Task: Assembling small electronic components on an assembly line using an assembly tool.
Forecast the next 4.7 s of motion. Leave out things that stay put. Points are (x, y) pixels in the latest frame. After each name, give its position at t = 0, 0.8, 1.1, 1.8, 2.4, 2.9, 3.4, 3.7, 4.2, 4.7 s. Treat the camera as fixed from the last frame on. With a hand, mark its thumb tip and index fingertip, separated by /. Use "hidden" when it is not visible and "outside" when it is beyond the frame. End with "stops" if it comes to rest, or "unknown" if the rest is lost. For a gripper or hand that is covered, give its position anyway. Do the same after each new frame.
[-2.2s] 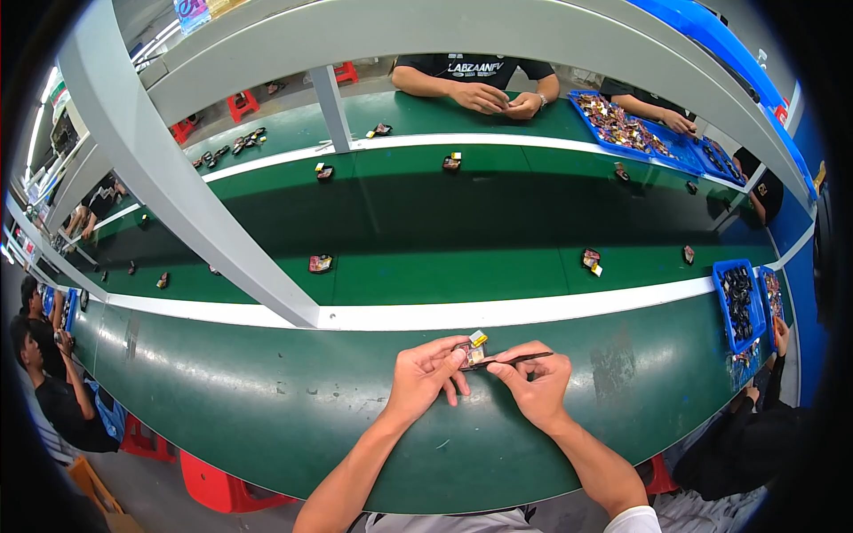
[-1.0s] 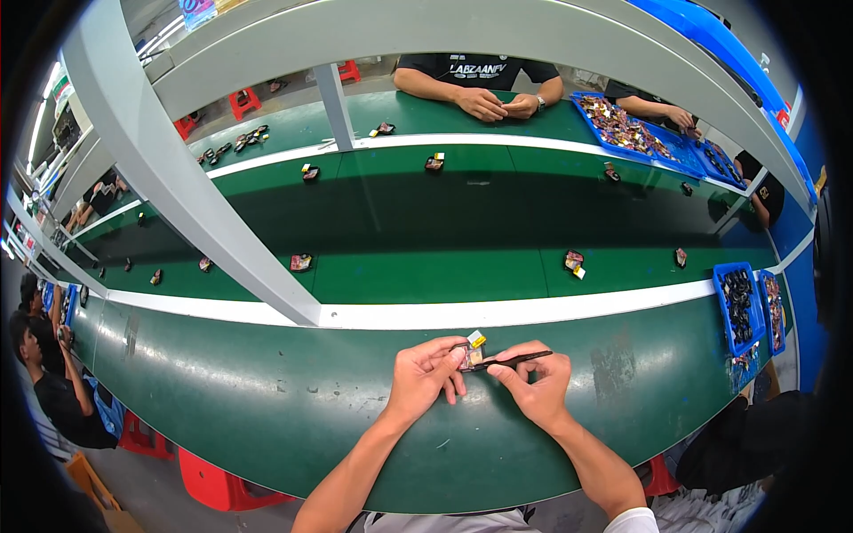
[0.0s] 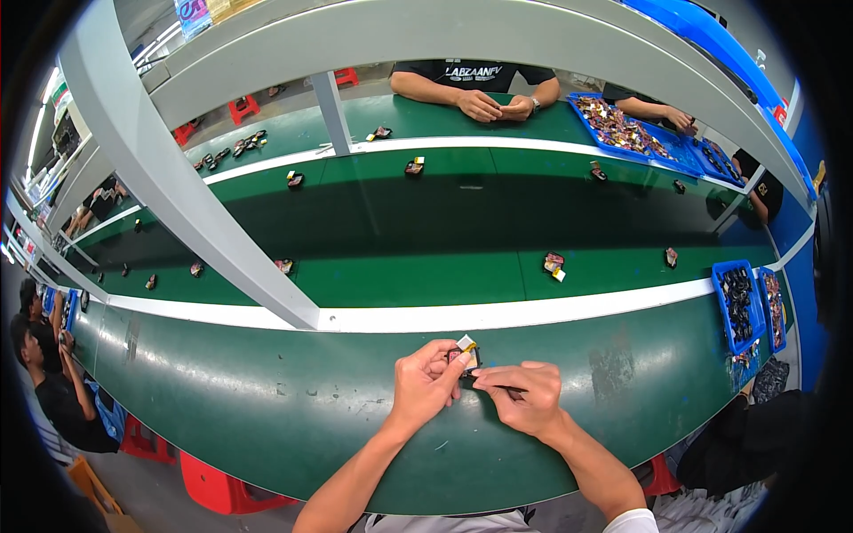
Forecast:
black tweezers: (507, 386) (511, 375) (508, 382) (497, 388) (503, 384) (509, 366) (514, 346) (518, 345) stops
left hand: (464, 356)/(464, 350) (464, 360)/(468, 343) (464, 358)/(466, 350) (462, 356)/(459, 359) (461, 353)/(463, 354) (453, 354)/(456, 349) (463, 356)/(468, 346) (467, 363)/(473, 350) (470, 369)/(474, 349) (475, 375)/(481, 348)
right hand: (485, 380)/(483, 383) (493, 371)/(495, 374) (488, 376)/(489, 379) (482, 383)/(479, 386) (487, 378)/(485, 381) (493, 370)/(502, 365) (500, 351)/(504, 342) stops

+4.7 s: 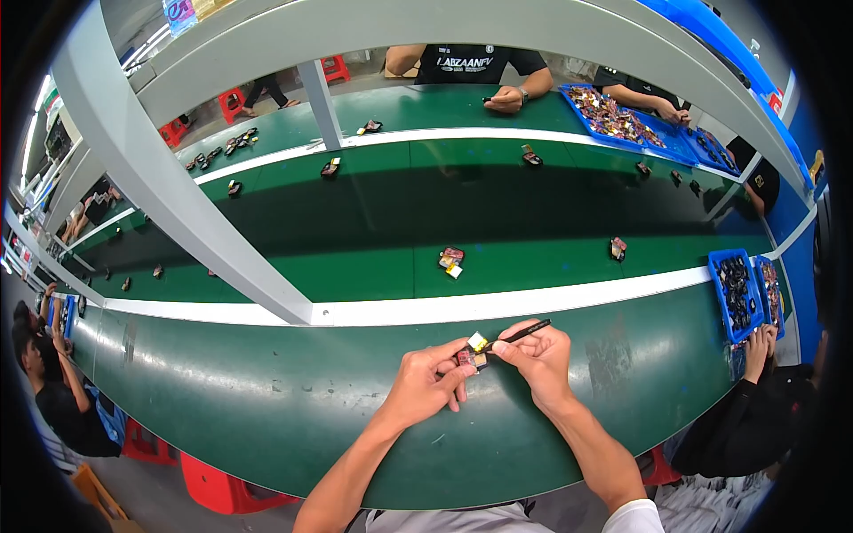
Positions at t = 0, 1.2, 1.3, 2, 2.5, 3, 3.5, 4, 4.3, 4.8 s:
black tweezers: (517, 336) (504, 364) (504, 365) (496, 374) (497, 374) (496, 366) (506, 344) (507, 342) (505, 335) (506, 346)
small black electronic module with battery: (473, 354) (463, 350) (463, 350) (460, 358) (463, 354) (463, 340) (426, 257) stops
small black electronic module with battery: (452, 260) (452, 260) (452, 260) (452, 260) (452, 260) (452, 260) (378, 271) (369, 283) (434, 339) (459, 354)
left hand: (471, 367)/(476, 339) (453, 346)/(465, 342) (454, 346)/(464, 345) (455, 350)/(463, 353) (460, 349)/(462, 347) (460, 332)/(460, 331) (388, 253)/(387, 243) (360, 268)/(356, 266) (413, 320)/(417, 312) (448, 344)/(449, 342)
right hand: (498, 346)/(503, 334) (483, 367)/(487, 363) (482, 368)/(486, 364) (480, 372)/(481, 373) (482, 369)/(481, 372) (484, 363)/(485, 362) (491, 343)/(497, 337) (492, 343)/(498, 335) (492, 342)/(498, 334) (488, 356)/(494, 347)

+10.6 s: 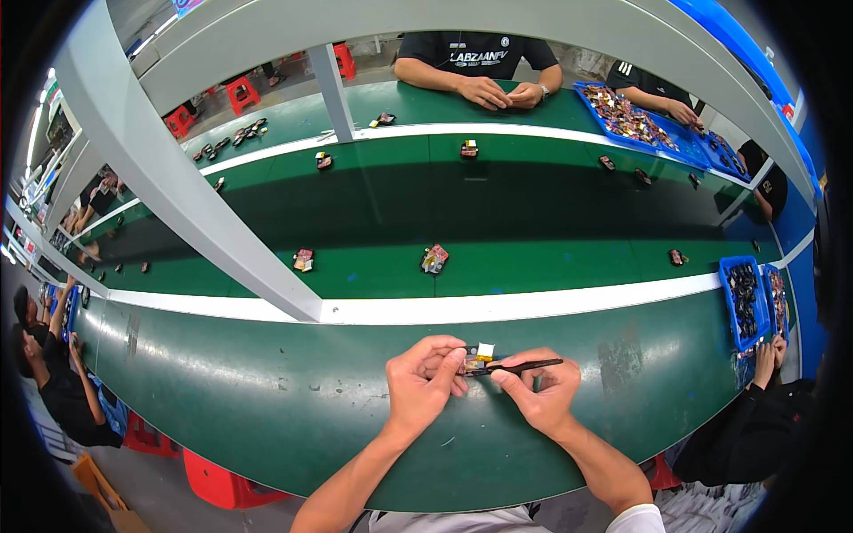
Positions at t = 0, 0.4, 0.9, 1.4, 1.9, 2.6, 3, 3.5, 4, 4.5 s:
black tweezers: (517, 368) (512, 375) (513, 387) (511, 376) (518, 351) (512, 350) (514, 351) (518, 352) (516, 354) (519, 347)
small black electronic module with battery: (476, 360) (475, 361) (477, 362) (472, 347) (446, 267) stops
small black electronic module with battery: (435, 259) (435, 259) (435, 259) (435, 259) (394, 264) (379, 277) (465, 347) (484, 362) (485, 361) (492, 363)
left hand: (460, 351)/(463, 345) (460, 352)/(464, 346) (467, 358)/(467, 346) (450, 338)/(450, 331) (391, 239)/(400, 235) (365, 262)/(364, 260) (424, 326)/(426, 328) (457, 348)/(456, 346) (458, 351)/(457, 347) (462, 354)/(461, 346)
right hand: (495, 372)/(505, 363) (491, 376)/(500, 371) (494, 381)/(494, 384) (492, 372)/(496, 372) (501, 351)/(510, 343) (496, 353)/(503, 345) stops

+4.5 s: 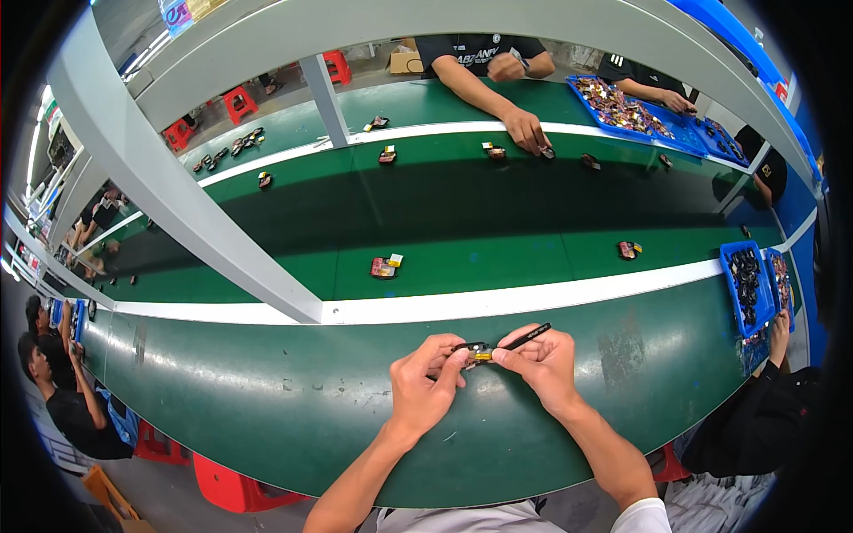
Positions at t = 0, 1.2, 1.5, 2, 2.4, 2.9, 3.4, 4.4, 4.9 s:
black tweezers: (518, 341) (515, 355) (516, 358) (513, 360) (512, 367) (511, 374) (512, 373) (513, 339) (508, 339)
small black electronic module with battery: (477, 353) (471, 352) (473, 354) (470, 355) (472, 357) (474, 356) (473, 353) (363, 253) (363, 253)
small black electronic module with battery: (628, 249) (628, 249) (628, 249) (628, 249) (628, 249) (628, 249) (628, 249) (628, 249) (582, 252)
left hand: (462, 350)/(461, 342) (462, 349)/(467, 338) (462, 350)/(467, 338) (457, 348)/(465, 340) (462, 350)/(467, 342) (462, 347)/(464, 339) (467, 355)/(469, 339) (527, 241)/(519, 246) (532, 247)/(516, 253)
right hand: (500, 353)/(502, 344) (497, 361)/(502, 359) (496, 361)/(503, 359) (493, 366)/(499, 360) (491, 370)/(497, 366) (492, 371)/(495, 373) (491, 371)/(495, 371) (500, 342)/(508, 333) (495, 342)/(502, 332)

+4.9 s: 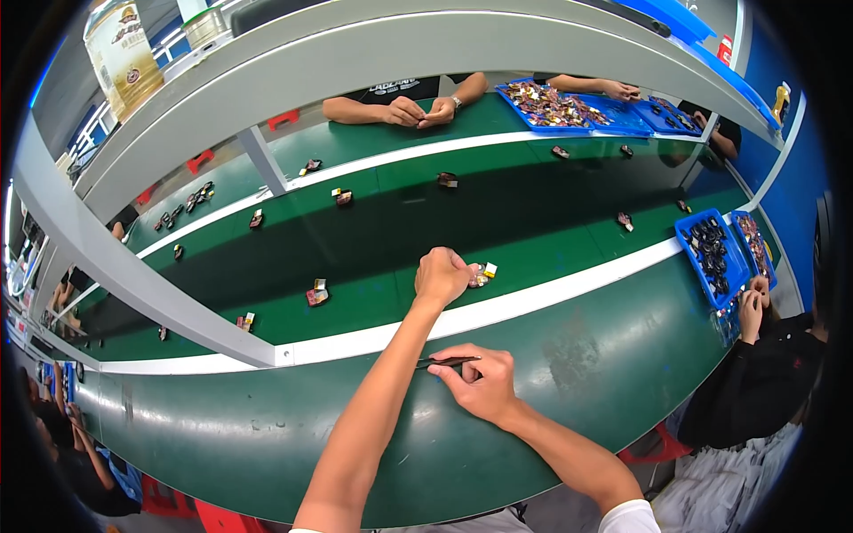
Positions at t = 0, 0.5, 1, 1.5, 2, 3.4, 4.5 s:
black tweezers: (448, 361) (459, 356) (452, 371) (453, 368) (453, 366) (454, 382) (451, 384)
small black electronic module with battery: (478, 274) (368, 384) (345, 393) stops
left hand: (470, 265)/(455, 274) (397, 368)/(395, 364) (402, 380)/(399, 374) (405, 382)/(404, 375) (404, 382)/(399, 376) (396, 380)/(411, 375) (396, 384)/(406, 375)
right hand: (435, 366)/(440, 355) (446, 361)/(452, 353) (436, 380)/(441, 371) (437, 381)/(440, 373) (439, 379)/(440, 370) (435, 391)/(437, 387) (430, 394)/(434, 387)

